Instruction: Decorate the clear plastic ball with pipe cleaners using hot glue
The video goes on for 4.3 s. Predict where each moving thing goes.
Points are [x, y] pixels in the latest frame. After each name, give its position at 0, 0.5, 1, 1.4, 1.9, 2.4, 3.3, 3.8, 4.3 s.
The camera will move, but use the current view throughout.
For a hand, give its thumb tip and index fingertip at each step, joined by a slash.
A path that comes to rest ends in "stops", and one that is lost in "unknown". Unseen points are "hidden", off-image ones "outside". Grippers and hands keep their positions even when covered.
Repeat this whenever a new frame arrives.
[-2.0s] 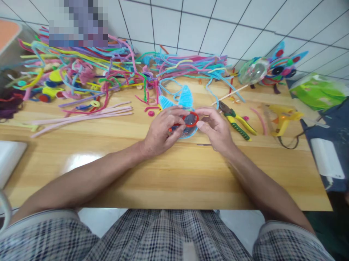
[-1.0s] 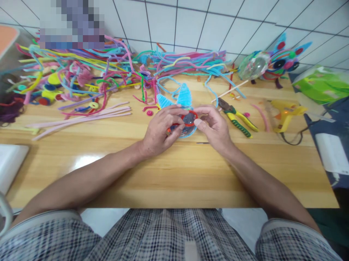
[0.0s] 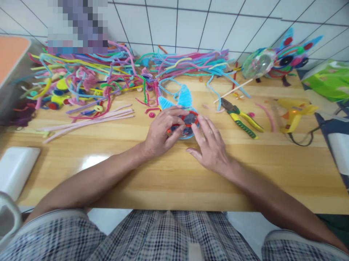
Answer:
left hand: [185, 128]/[183, 126] [184, 128]/[183, 127] [184, 128]/[184, 127] [185, 128]/[184, 127] [187, 132]/[184, 124] [183, 128]/[183, 127] [182, 129]/[179, 128] [183, 129]/[178, 129] [184, 126]/[177, 122]

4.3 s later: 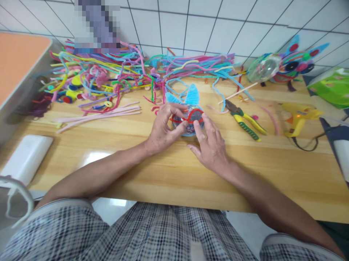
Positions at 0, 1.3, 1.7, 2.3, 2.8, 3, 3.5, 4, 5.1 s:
left hand: [189, 123]/[182, 120] [189, 123]/[184, 105] [191, 122]/[183, 107] [192, 123]/[182, 107] [191, 128]/[181, 110] [192, 127]/[181, 109] [194, 128]/[184, 108] stops
right hand: [188, 143]/[195, 122] [188, 143]/[203, 119] [188, 143]/[205, 118] [189, 145]/[205, 117] [193, 145]/[208, 117] [207, 136]/[213, 118] [228, 115]/[223, 125] [218, 124]/[216, 125] [206, 136]/[203, 119]

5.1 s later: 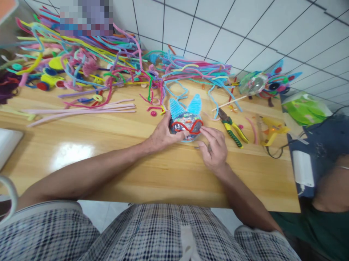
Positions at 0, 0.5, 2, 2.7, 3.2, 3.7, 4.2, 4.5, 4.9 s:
right hand: [199, 142]/[200, 128] [196, 145]/[197, 133] [200, 134]/[199, 139] [214, 128]/[213, 134] [205, 132]/[203, 134] [206, 130]/[202, 129] [204, 131]/[206, 127] [203, 132]/[203, 130] [202, 133]/[200, 130]

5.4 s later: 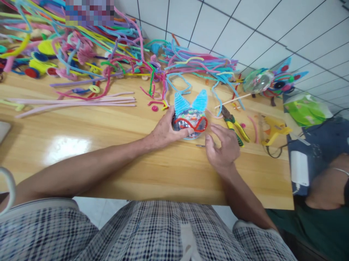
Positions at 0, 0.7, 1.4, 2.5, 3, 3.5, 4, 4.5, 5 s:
small metal scissors: [202, 146] [202, 146] [202, 146] [202, 146] [207, 147] [214, 141] [207, 139] stops
left hand: [195, 131]/[184, 113] [195, 131]/[185, 112] [197, 131]/[185, 112] [196, 132]/[185, 112] [195, 131]/[185, 111] [191, 123]/[183, 110] [193, 124]/[185, 104] [193, 126]/[183, 107] [193, 125]/[184, 108]
right hand: [206, 135]/[207, 125] [203, 137]/[204, 128] [202, 137]/[202, 129] [213, 132]/[215, 130] [203, 141]/[203, 139] [209, 137]/[211, 138] [204, 129]/[203, 127] stops

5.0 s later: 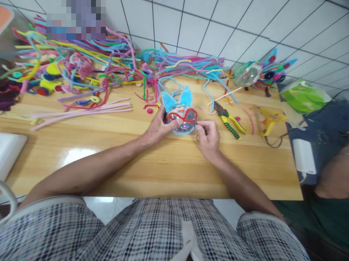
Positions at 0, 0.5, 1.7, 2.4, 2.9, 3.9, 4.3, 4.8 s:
clear plastic ball with blue ears and red pipe cleaner glasses: [182, 120] [182, 120] [183, 120] [183, 121] [183, 122] [185, 126] [183, 126] [186, 124]
left hand: [184, 122]/[177, 108] [185, 122]/[177, 108] [186, 123]/[177, 104] [186, 125]/[177, 103] [184, 128]/[177, 106] [189, 137]/[181, 115] [189, 136]/[181, 111] [188, 130]/[184, 102]
right hand: [197, 126]/[196, 125] [191, 131]/[190, 129] [198, 125]/[197, 124] [199, 122]/[197, 123] [200, 123]/[196, 123] [193, 135]/[195, 120] [191, 132]/[192, 119] [192, 127]/[190, 114]

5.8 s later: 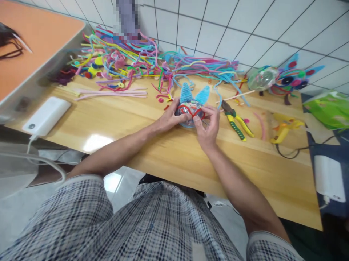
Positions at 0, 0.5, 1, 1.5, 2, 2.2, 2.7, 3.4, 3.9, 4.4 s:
clear plastic ball with blue ears and red pipe cleaner glasses: [190, 114] [192, 113] [193, 114] [190, 111] [192, 113] [198, 114] [198, 121] [195, 122] [193, 120] [190, 117]
left hand: [192, 116]/[189, 102] [194, 124]/[191, 102] [196, 120]/[189, 101] [194, 111]/[186, 100] [194, 118]/[188, 103] [185, 113]/[192, 104] [178, 106]/[185, 111] [178, 101]/[181, 77] [189, 122]/[197, 105] [190, 117]/[193, 109]
right hand: [195, 117]/[199, 108] [197, 120]/[203, 111] [197, 118]/[203, 111] [196, 118]/[205, 105] [195, 117]/[203, 106] [200, 117]/[207, 105] [198, 125]/[200, 109] [193, 126]/[194, 109] [188, 125]/[190, 106] [193, 129]/[192, 118]

